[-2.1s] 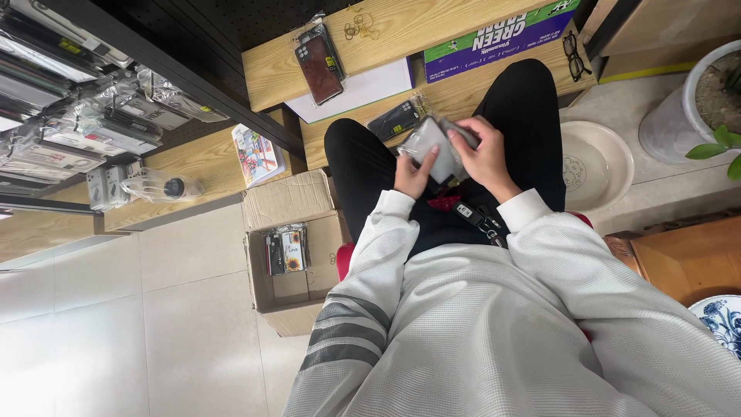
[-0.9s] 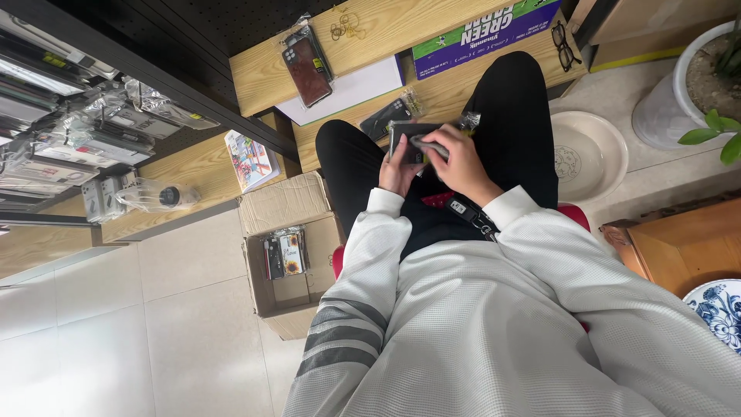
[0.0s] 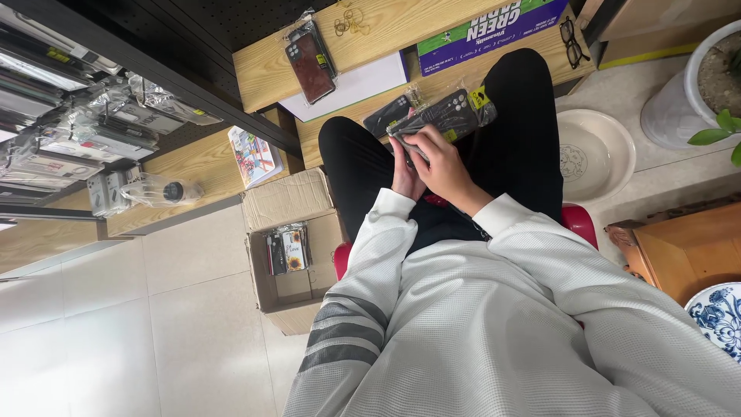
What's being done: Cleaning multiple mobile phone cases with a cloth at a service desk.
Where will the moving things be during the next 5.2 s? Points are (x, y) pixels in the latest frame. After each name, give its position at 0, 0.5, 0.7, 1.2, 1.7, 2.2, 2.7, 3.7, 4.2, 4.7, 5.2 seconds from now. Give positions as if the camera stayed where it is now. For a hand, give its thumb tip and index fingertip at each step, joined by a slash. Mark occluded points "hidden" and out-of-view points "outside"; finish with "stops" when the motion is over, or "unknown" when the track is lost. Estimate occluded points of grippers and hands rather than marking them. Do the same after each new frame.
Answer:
gray cleaning cloth: (412, 148) (458, 111) (486, 96) (488, 71) (479, 75) (474, 80) (467, 87) (457, 108) (435, 138) (442, 135) (453, 131)
black phone case in plastic sleeve: (435, 123) (419, 132) (421, 118) (406, 93) (389, 126) (389, 130) (383, 119) stops
brown phone case in plastic sleeve: (309, 67) (309, 67) (309, 67) (309, 67) (309, 67) (309, 67) (309, 67) (418, 144) (417, 145) (423, 145) (429, 151)
left hand: (390, 139)/(425, 129) (405, 140)/(419, 128) (391, 135)/(410, 120) (374, 92)/(386, 97) (369, 125)/(364, 130) (371, 134)/(355, 140) (321, 99)/(296, 104) (423, 165)/(410, 139) (393, 134)/(420, 128) (402, 132)/(426, 134) (408, 140)/(441, 150)
right hand: (411, 148)/(403, 142) (452, 110)/(453, 106) (484, 92)/(488, 85) (497, 57)/(505, 55) (482, 65)/(489, 62) (476, 67)/(481, 67) (468, 76)/(475, 74) (447, 107)/(451, 100) (433, 145)/(429, 141) (437, 140)/(435, 136) (443, 129)/(442, 124)

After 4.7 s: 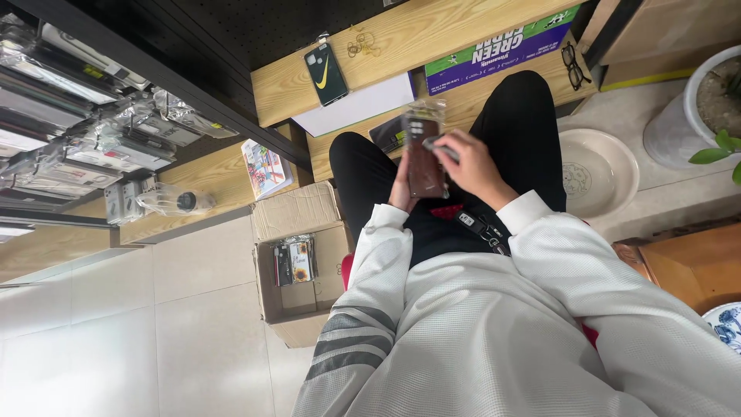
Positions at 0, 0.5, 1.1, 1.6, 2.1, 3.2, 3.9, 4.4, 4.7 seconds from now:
gray cleaning cloth: (442, 148) (453, 145) (447, 152) (458, 142) (428, 176) (436, 157) (456, 140) (467, 132) (459, 138)
brown phone case in plastic sleeve: (425, 156) (430, 162) (435, 163) (440, 163) (419, 146) (411, 147) (427, 150) (436, 154) (442, 160)
left hand: (405, 143)/(428, 147) (410, 151)/(442, 162) (418, 153)/(443, 167) (427, 152)/(448, 166) (396, 148)/(418, 136) (397, 142)/(398, 136) (406, 147)/(413, 143) (423, 149)/(424, 140) (441, 162)/(441, 148)
right hand: (438, 153)/(436, 148) (443, 142)/(443, 137) (439, 150)/(438, 144) (450, 137)/(450, 132) (424, 175)/(421, 173) (432, 160)/(430, 155) (444, 137)/(446, 131) (457, 128)/(459, 121) (447, 133)/(449, 127)

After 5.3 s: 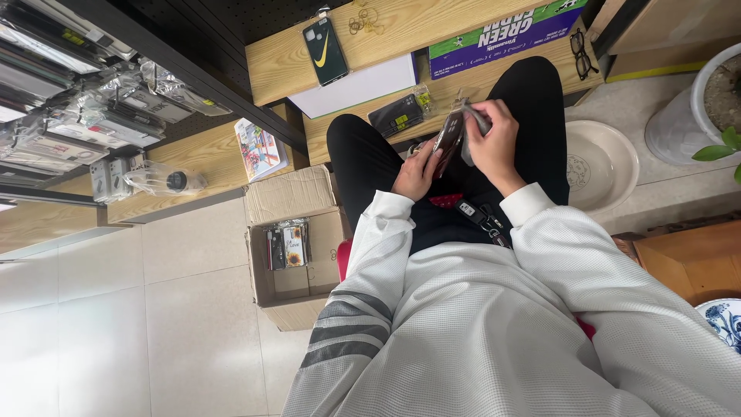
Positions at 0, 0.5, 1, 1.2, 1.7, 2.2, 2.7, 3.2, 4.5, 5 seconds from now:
gray cleaning cloth: (475, 127) (466, 125) (463, 128) (461, 128) (462, 127) (439, 153) (423, 172) (447, 144) (445, 145) (449, 150)
brown phone case in plastic sleeve: (448, 144) (436, 138) (443, 148) (443, 149) (444, 149) (402, 133) (402, 136) (426, 143) (425, 139) (400, 126)
left hand: (441, 154)/(445, 139) (429, 143)/(430, 125) (436, 147)/(439, 132) (438, 151)/(440, 137) (439, 149)/(441, 137) (388, 132)/(387, 124) (384, 138)/(406, 128) (426, 144)/(430, 123) (421, 146)/(423, 127) (398, 133)/(396, 126)
right hand: (465, 115)/(469, 109) (454, 122)/(456, 116) (452, 126)/(453, 120) (451, 126)/(451, 120) (453, 124)/(454, 118) (432, 156)/(428, 152) (418, 177)/(414, 175) (439, 140)/(436, 136) (435, 144)/(434, 139) (437, 147)/(433, 142)

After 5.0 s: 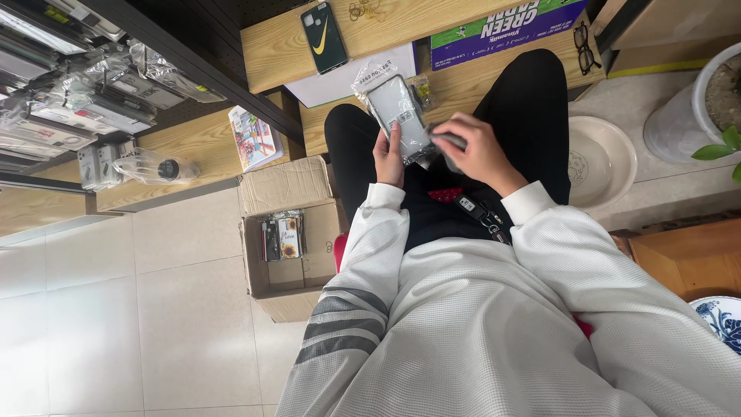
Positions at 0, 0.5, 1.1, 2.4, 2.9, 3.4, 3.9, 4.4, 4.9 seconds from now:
gray cleaning cloth: (449, 144) (471, 118) (454, 131) (452, 132) (464, 125) (461, 126) (445, 138) (426, 159) (455, 127)
brown phone case in plastic sleeve: (398, 118) (437, 136) (428, 130) (438, 134) (442, 142) (442, 140) (433, 131) (414, 121) (434, 131)
left hand: (396, 125)/(394, 118) (434, 138)/(435, 145) (417, 133)/(418, 126) (421, 130)/(437, 133) (427, 134)/(441, 142) (426, 133)/(442, 142) (411, 127)/(422, 128) (394, 125)/(409, 123) (420, 124)/(432, 130)
right hand: (437, 140)/(433, 135) (462, 109)/(462, 105) (446, 128)/(442, 123) (442, 127)/(439, 122) (452, 117)/(453, 114) (451, 119)/(450, 115) (438, 135)/(433, 130) (424, 161)/(420, 159) (448, 127)/(445, 121)

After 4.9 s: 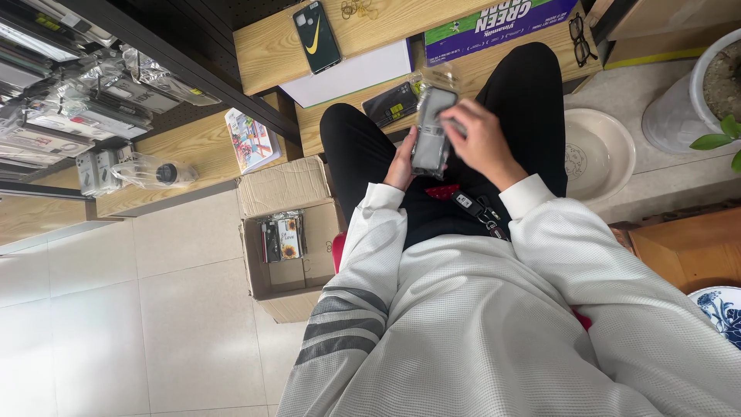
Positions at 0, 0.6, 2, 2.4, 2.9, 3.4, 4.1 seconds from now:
gray cleaning cloth: (453, 125) (467, 115) (464, 126) (464, 125) (436, 156) (439, 153) (448, 135)
brown phone case in plastic sleeve: (432, 130) (437, 134) (432, 139) (431, 140) (415, 123) (411, 122) (423, 144)
left hand: (418, 123)/(430, 128) (421, 128)/(434, 130) (424, 133)/(431, 116) (429, 136)/(434, 119) (408, 128)/(405, 111) (412, 126)/(402, 108) (436, 149)/(435, 142)
right hand: (445, 125)/(442, 119) (459, 110)/(458, 103) (449, 114)/(452, 110) (452, 112)/(455, 107) (423, 154)/(420, 148) (425, 150)/(422, 145) (437, 133)/(433, 128)

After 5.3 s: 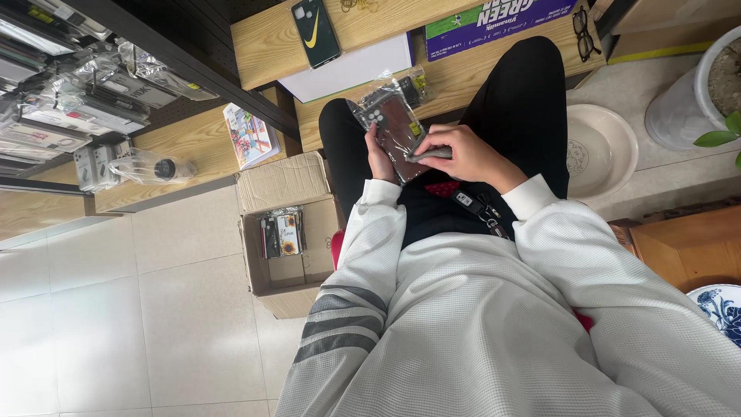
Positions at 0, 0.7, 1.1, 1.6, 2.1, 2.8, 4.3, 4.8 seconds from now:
gray cleaning cloth: (432, 154) (420, 138) (427, 116) (431, 114) (425, 122) (428, 131) (414, 155) (413, 158)
brown phone case in plastic sleeve: (396, 132) (398, 82) (388, 82) (387, 92) (385, 84) stops
dark green phone case with yellow swoosh: (315, 31) (315, 31) (315, 31) (315, 31) (315, 31) (318, 44) (402, 129) (396, 126)
left hand: (368, 122)/(380, 122) (396, 75)/(397, 64) (396, 82)/(393, 76) (385, 96)/(382, 83) (359, 26)/(355, 14) (334, 47)/(319, 38) (377, 119)/(386, 110) (366, 118)/(387, 111)
right hand: (424, 164)/(421, 160) (417, 142)/(415, 134) (426, 113)/(420, 112) (430, 114)/(422, 112) (421, 123)/(416, 121) (421, 135)/(421, 126) (409, 157)/(405, 156) (406, 159)/(402, 156)

